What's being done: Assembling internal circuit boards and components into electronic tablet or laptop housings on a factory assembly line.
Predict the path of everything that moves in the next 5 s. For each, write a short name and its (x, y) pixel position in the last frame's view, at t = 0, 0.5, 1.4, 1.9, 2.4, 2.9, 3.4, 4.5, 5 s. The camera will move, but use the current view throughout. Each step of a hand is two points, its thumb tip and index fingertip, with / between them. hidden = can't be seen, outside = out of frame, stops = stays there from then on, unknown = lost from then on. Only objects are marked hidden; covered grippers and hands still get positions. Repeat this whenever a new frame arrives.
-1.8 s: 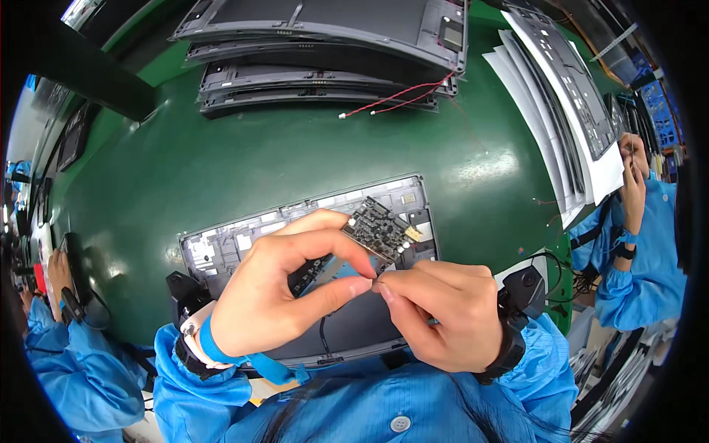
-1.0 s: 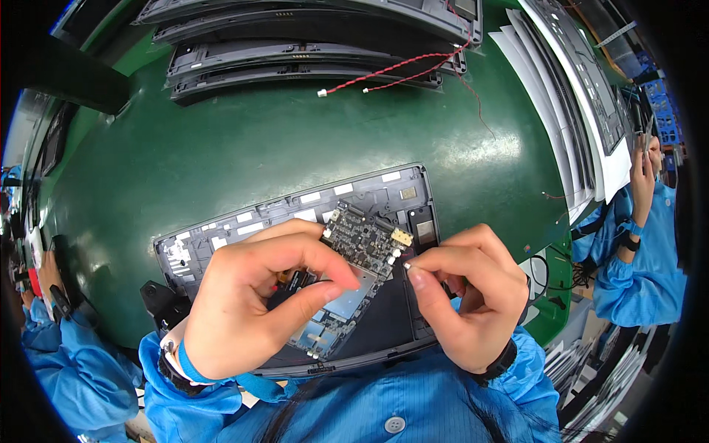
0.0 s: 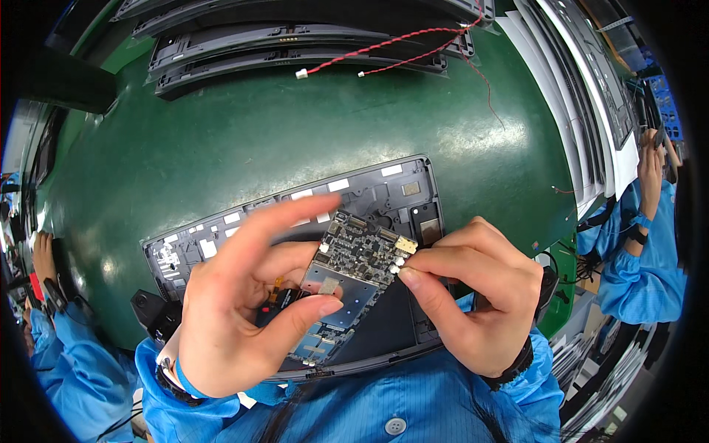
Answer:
gray tablet housing: (305, 269) (305, 269) (305, 269) (305, 269) (305, 269) (305, 269) (305, 269) (348, 216) hidden
circuit board with metal shield: (348, 286) (354, 283) (322, 279) (324, 284) (314, 273) (316, 269) (300, 273) (363, 147) (363, 147)
left hand: (333, 302)/(316, 215) (327, 305)/(331, 211) (248, 351)/(248, 292) (261, 341)/(274, 299) (250, 329)/(263, 284) (254, 326)/(264, 279) (239, 324)/(252, 280) (86, 219)/(97, 185) (165, 133)/(166, 111)
right hand: (414, 272)/(413, 260) (426, 281)/(423, 261) (400, 224)/(382, 204) (391, 227)/(377, 213) (381, 219)/(370, 209) (380, 211)/(371, 206) (368, 219)/(366, 220) (564, 217)/(535, 206) unknown

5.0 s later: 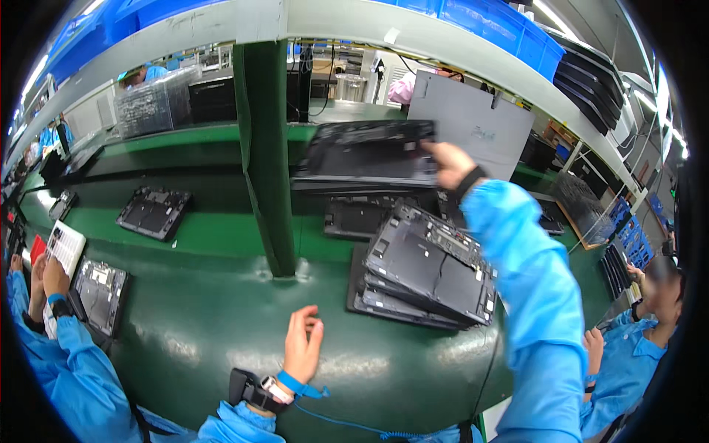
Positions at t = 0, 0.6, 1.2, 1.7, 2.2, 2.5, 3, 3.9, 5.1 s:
gray tablet housing: (366, 155) (205, 239) (215, 223) (215, 223) (215, 223) (215, 223) (215, 223) (215, 223) hidden
gray tablet housing: (360, 217) (360, 217) (360, 217) (324, 223) (333, 191) (362, 159) (457, 341) (395, 395) (390, 398)
circuit board with metal shield: (312, 205) (312, 205) (312, 205) (312, 205) (312, 205) (312, 205) (312, 205) (312, 374) (361, 411)
left hand: (320, 324)/(314, 309) (289, 352)/(278, 328) (307, 344)/(297, 321) (312, 348)/(303, 326) (300, 344)/(295, 323) (298, 344)/(292, 324) (275, 338)/(300, 320) (352, 400)/(352, 388) (409, 379)/(407, 368)
right hand: (420, 149)/(416, 149) (249, 217)/(242, 212) (378, 182)/(379, 178) (372, 221)/(378, 223) (374, 183)/(370, 187) (405, 164)/(399, 165) (514, 299)/(502, 303) (450, 391)/(447, 387) (442, 378)/(443, 372)

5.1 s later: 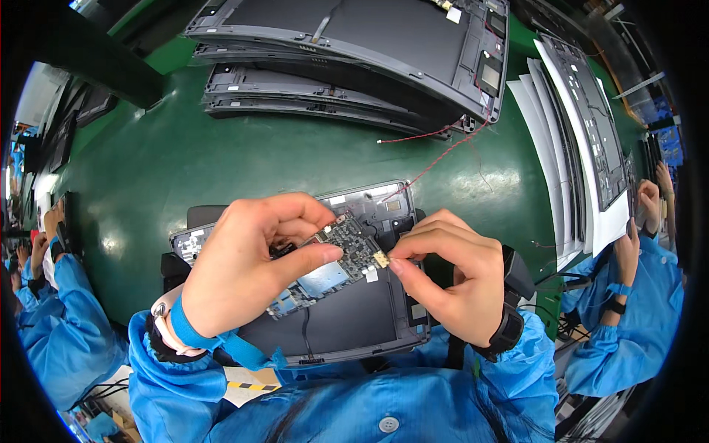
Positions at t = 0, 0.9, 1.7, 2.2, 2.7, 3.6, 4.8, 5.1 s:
circuit board with metal shield: (325, 269) (335, 279) (328, 287) (322, 249) (324, 235) (345, 260) (343, 260) (347, 282)
left hand: (322, 256)/(325, 229) (325, 265)/(316, 239) (336, 263)/(324, 248) (321, 241)/(319, 222) (315, 242)/(309, 183) (332, 318)/(337, 303) (338, 300)/(339, 290) (327, 288)/(336, 266)
right hand: (396, 266)/(397, 255) (386, 261)/(394, 254) (389, 262)/(394, 252) (416, 385)/(399, 377) (402, 373)/(384, 367) (395, 332)/(384, 299) (373, 300)/(368, 293) (389, 295)/(394, 285)

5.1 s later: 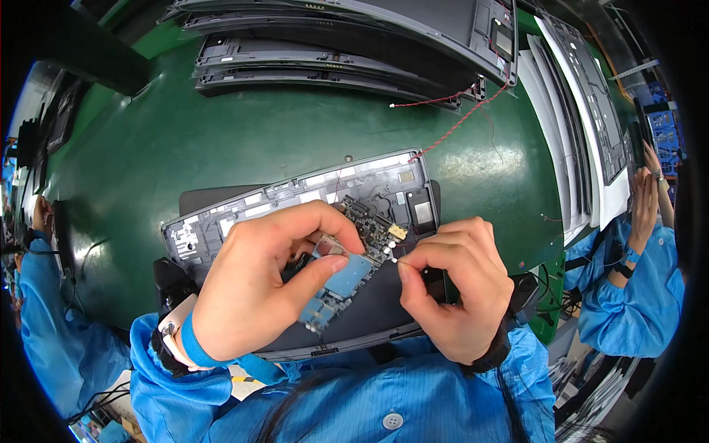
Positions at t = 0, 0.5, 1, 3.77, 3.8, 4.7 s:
gray tablet housing: (310, 257) (310, 257) (310, 257) (310, 257) (310, 257) (281, 282)
circuit board with metal shield: (349, 266) (352, 271) (353, 273) (343, 242) (342, 241) (33, 111)
left hand: (339, 270)/(347, 245) (336, 272)/(346, 247) (337, 274)/(345, 250) (261, 314)/(284, 295) (261, 313)/(284, 296) (198, 276)/(185, 234)
right hand: (405, 274)/(412, 261) (400, 270)/(411, 256) (400, 270)/(409, 258) (377, 212)/(375, 201) (376, 212)/(374, 202) (416, 215)/(412, 207)

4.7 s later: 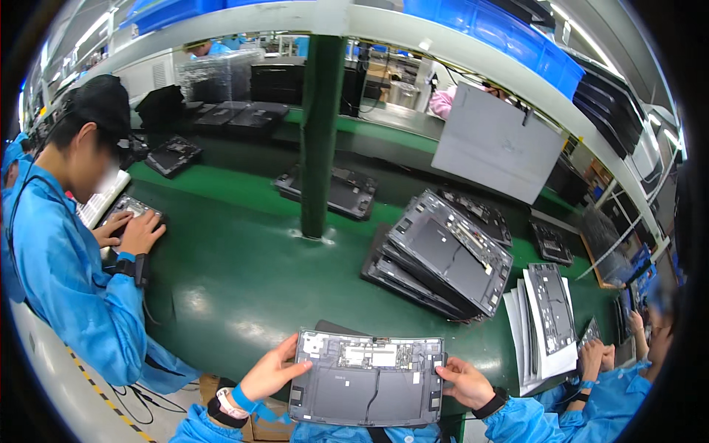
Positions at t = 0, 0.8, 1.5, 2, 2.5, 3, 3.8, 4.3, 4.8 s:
gray tablet housing: (369, 379) (221, 200) (314, 269) stops
gray tablet housing: (332, 190) (332, 190) (332, 190) (332, 190) (308, 181) (402, 151) (489, 177) (393, 386) (396, 371)
left hand: (309, 360)/(297, 334) (240, 328)/(227, 304) (234, 331)/(220, 309) (232, 332)/(219, 308) (237, 329)/(223, 308) (244, 327)/(233, 303) (225, 312)/(218, 294) (312, 365)/(326, 355) (316, 363)/(318, 349)
right hand: (437, 368)/(433, 366) (261, 207)/(260, 208) (224, 225)/(227, 223) (356, 164)/(355, 164) (347, 194)/(346, 191) (398, 161)/(400, 161) (546, 209)/(539, 206) (460, 400)/(454, 391) (469, 374)/(467, 361)

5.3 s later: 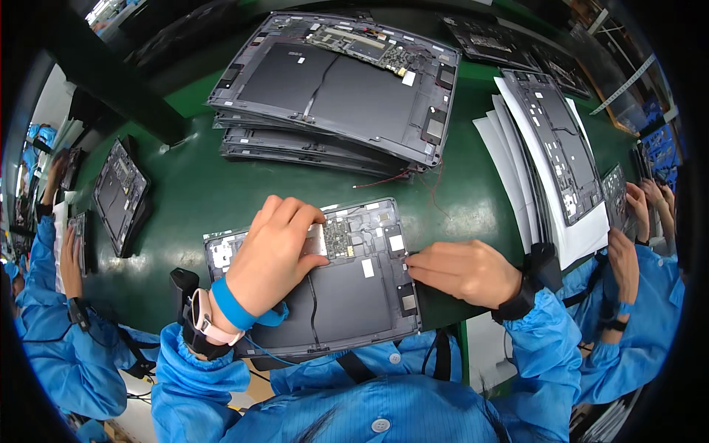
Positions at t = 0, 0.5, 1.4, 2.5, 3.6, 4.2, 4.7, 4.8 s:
circuit board with metal shield: (316, 241) (319, 241) (338, 266) (341, 264) (320, 255) (328, 268) (340, 279) (343, 280)
left hand: (317, 260)/(320, 222) (315, 248)/(312, 225) (341, 252)/(325, 234) (338, 255)/(324, 236) (324, 240)/(323, 222) (331, 250)/(327, 226) (340, 269)/(345, 254) (341, 270)/(347, 254)
right hand: (434, 281)/(418, 269) (387, 259)/(379, 252) (384, 255)/(381, 251) (381, 257)/(381, 252) (502, 311)/(501, 288) (422, 309)/(419, 295) (382, 284)/(380, 281) (383, 285)/(379, 281)

